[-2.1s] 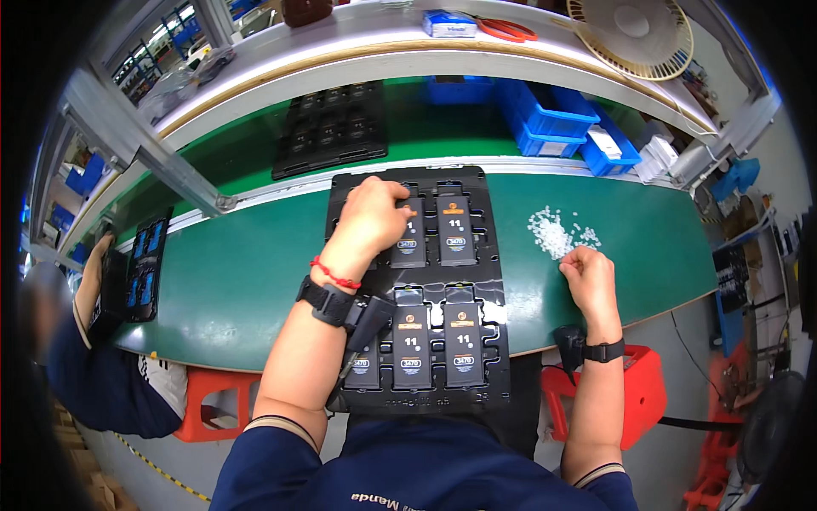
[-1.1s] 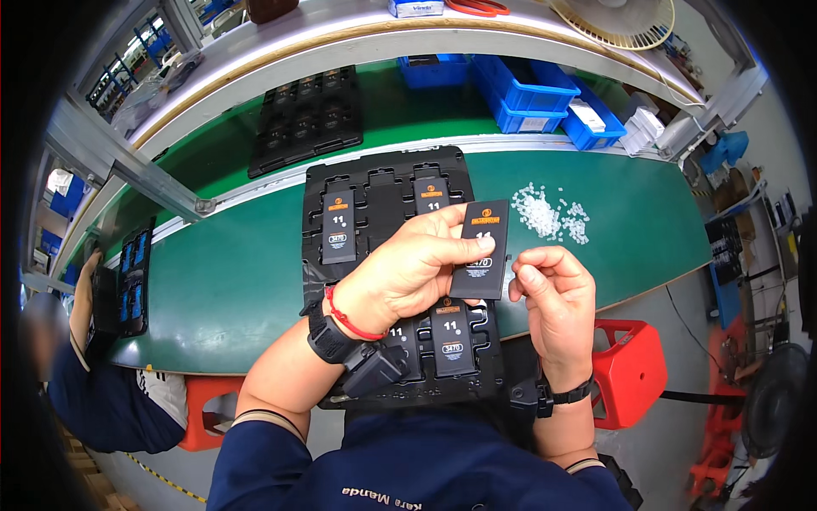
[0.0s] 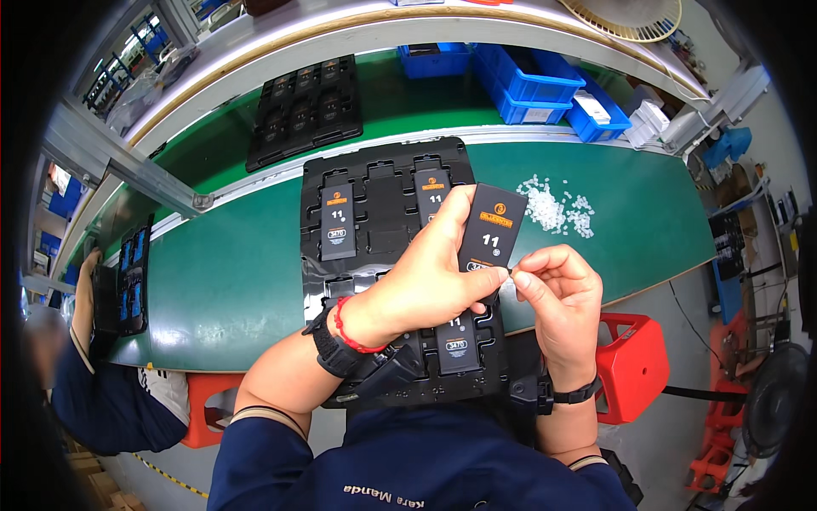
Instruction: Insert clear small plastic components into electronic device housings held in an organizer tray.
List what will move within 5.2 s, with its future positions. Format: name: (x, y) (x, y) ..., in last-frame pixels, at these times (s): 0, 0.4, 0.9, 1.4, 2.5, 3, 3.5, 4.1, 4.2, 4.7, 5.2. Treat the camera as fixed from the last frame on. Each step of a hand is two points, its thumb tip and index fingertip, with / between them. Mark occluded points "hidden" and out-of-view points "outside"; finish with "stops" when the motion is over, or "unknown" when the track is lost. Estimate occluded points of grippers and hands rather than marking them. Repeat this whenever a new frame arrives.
black phone battery: (490, 236) (505, 246) (493, 240) (383, 201) (386, 212) stops
black phone battery: (337, 221) (337, 221) (337, 221) (337, 221) (337, 221) (350, 194) (483, 233) (489, 231) (489, 232) (495, 240) (491, 241)
small clear plastic cap: hidden hidden hidden hidden hidden (547, 248) (532, 268) (510, 264) (510, 264) (507, 268) (505, 271)
left hand: (511, 274)/(502, 200) (497, 278)/(511, 211) (500, 270)/(498, 198) (382, 185)/(374, 156) (336, 196)/(339, 180) (354, 187)/(364, 162) (506, 246)/(500, 202) (508, 262)/(503, 216) (509, 263)/(503, 216) (503, 269)/(506, 221) (503, 270)/(507, 224)
right hand: (518, 278)/(526, 265) (512, 282)/(518, 275) (513, 276)/(517, 266) (551, 244)/(556, 235) (542, 216)/(542, 214) (550, 251)/(554, 235) (538, 271)/(536, 259) (519, 270)/(526, 256) (518, 271)/(526, 259) (514, 274)/(524, 267) (515, 276)/(524, 269)

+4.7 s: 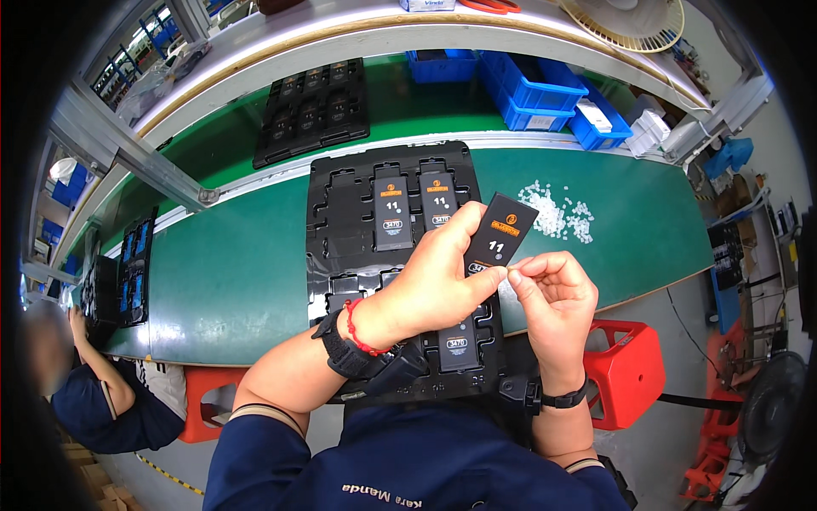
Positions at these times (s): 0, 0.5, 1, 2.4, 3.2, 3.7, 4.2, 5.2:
black phone battery: (498, 241) (494, 242) (491, 240) (345, 218) stops
black phone battery: (457, 340) (457, 340) (457, 340) (457, 340) (480, 312) (488, 275) (491, 273) (499, 281)
small clear plastic cap: hidden hidden hidden hidden (568, 238) (558, 260) (508, 302) (504, 307)
left hand: (505, 270)/(509, 223) (504, 271)/(509, 227) (503, 264)/(507, 225) (418, 314)/(431, 287) (480, 303)/(479, 283) (508, 290)/(505, 252) (502, 303)/(504, 261) (498, 309)/(503, 268)
right hand: (515, 275)/(525, 269) (516, 278)/(524, 271) (512, 277)/(521, 267) (569, 240)/(571, 237) (574, 241)/(576, 238) (561, 264)/(558, 258) (515, 304)/(520, 290) (510, 311)/(519, 305)

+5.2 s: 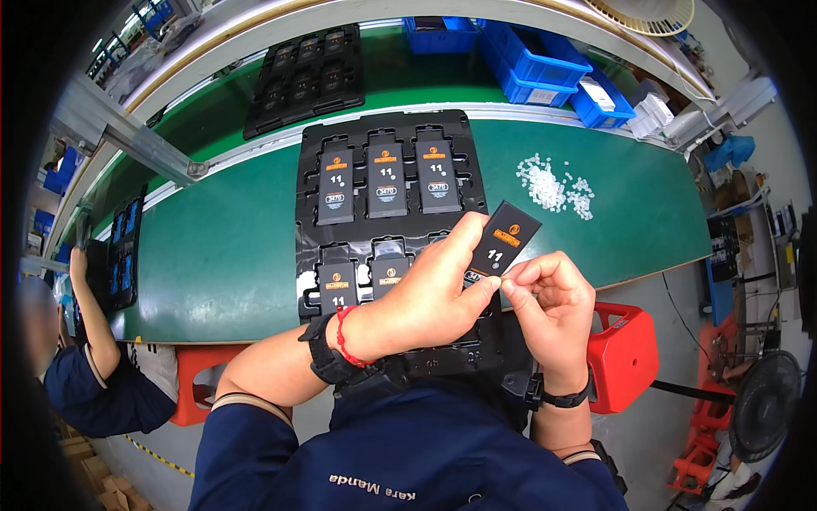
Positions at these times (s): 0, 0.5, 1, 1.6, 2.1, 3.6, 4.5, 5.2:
black phone battery: (498, 250) (493, 247) (458, 251) (454, 296) stops
black phone battery: (389, 278) (389, 278) (389, 278) hidden hidden (469, 269) (464, 261) (471, 270)
small clear plastic cap: hidden hidden hidden hidden (588, 229) (516, 279) (493, 288) (487, 295)
left hand: (496, 281)/(502, 238) (497, 280)/(504, 221) (467, 248)/(474, 217) (456, 292)/(455, 249) (435, 308)/(449, 257) (491, 282)/(494, 241) (491, 291)/(479, 219) (479, 297)/(491, 228)

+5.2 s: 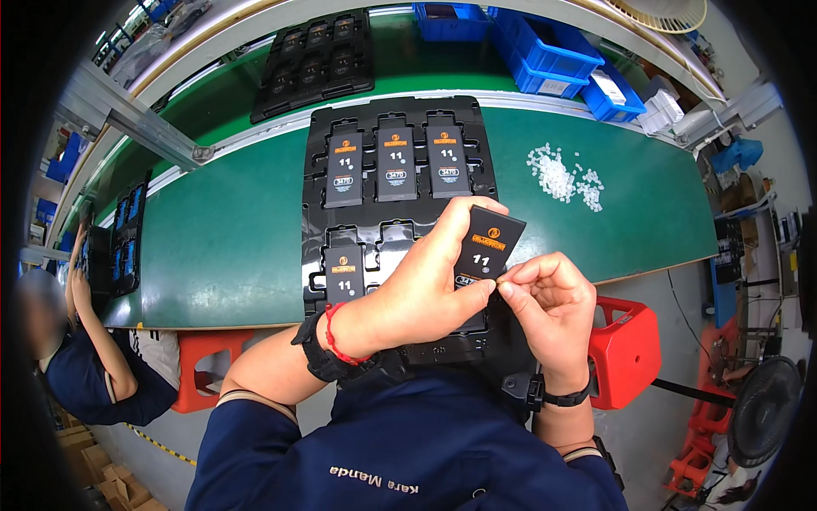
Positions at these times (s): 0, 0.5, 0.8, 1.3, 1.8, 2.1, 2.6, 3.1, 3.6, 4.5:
black phone battery: (483, 255) (480, 254) (481, 255) (476, 250) (404, 272) (394, 290) (392, 290) (388, 253) stops
black phone battery: (343, 280) (343, 280) (343, 280) (343, 280) hidden hidden hidden hidden (347, 291) (431, 252)
small clear plastic cap: hidden hidden hidden hidden hidden hidden hidden (574, 201) (558, 231) (468, 278)
left hand: (489, 284)/(504, 214) (488, 278)/(501, 214) (486, 284)/(503, 217) (491, 278)/(496, 213) (416, 273)/(420, 206) (410, 293)/(412, 238) (392, 309)/(400, 241) (380, 301)/(386, 250) (346, 294)/(348, 244) (462, 280)/(448, 230)
right hand: (506, 285)/(516, 277) (506, 284)/(515, 281) (503, 284)/(511, 284) (503, 280)/(512, 271) (574, 208)/(575, 199) (572, 203)/(572, 200) (574, 205)/(575, 201) (577, 205)/(580, 204) (562, 234)/(560, 223) (489, 281)/(486, 271)

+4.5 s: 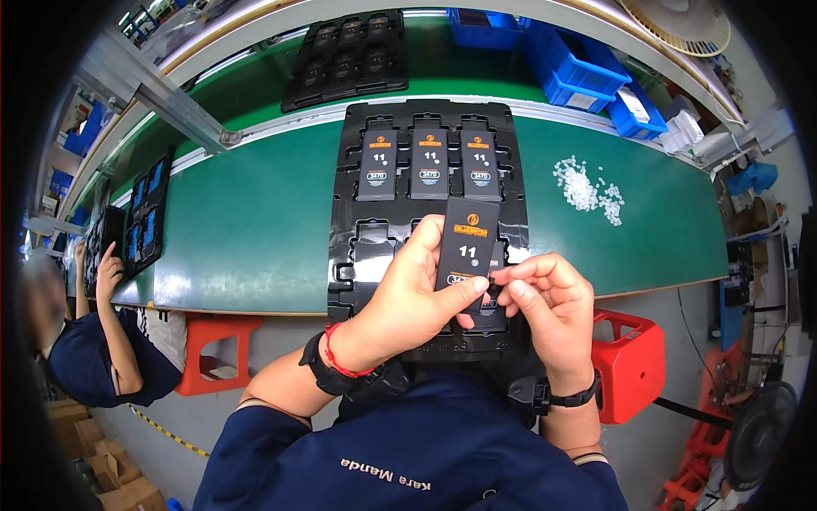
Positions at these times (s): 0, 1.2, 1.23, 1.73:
black phone battery: (467, 250) (475, 266) (475, 266) (480, 270)
small clear plastic cap: (494, 280) (488, 292) stops
left hand: (490, 281)/(478, 232) (482, 290)/(484, 230) (482, 293)/(486, 232) (478, 295)/(491, 245)
right hand: (515, 284)/(512, 274) (497, 293)/(500, 287) (497, 293)/(500, 288) (497, 298)/(498, 295)

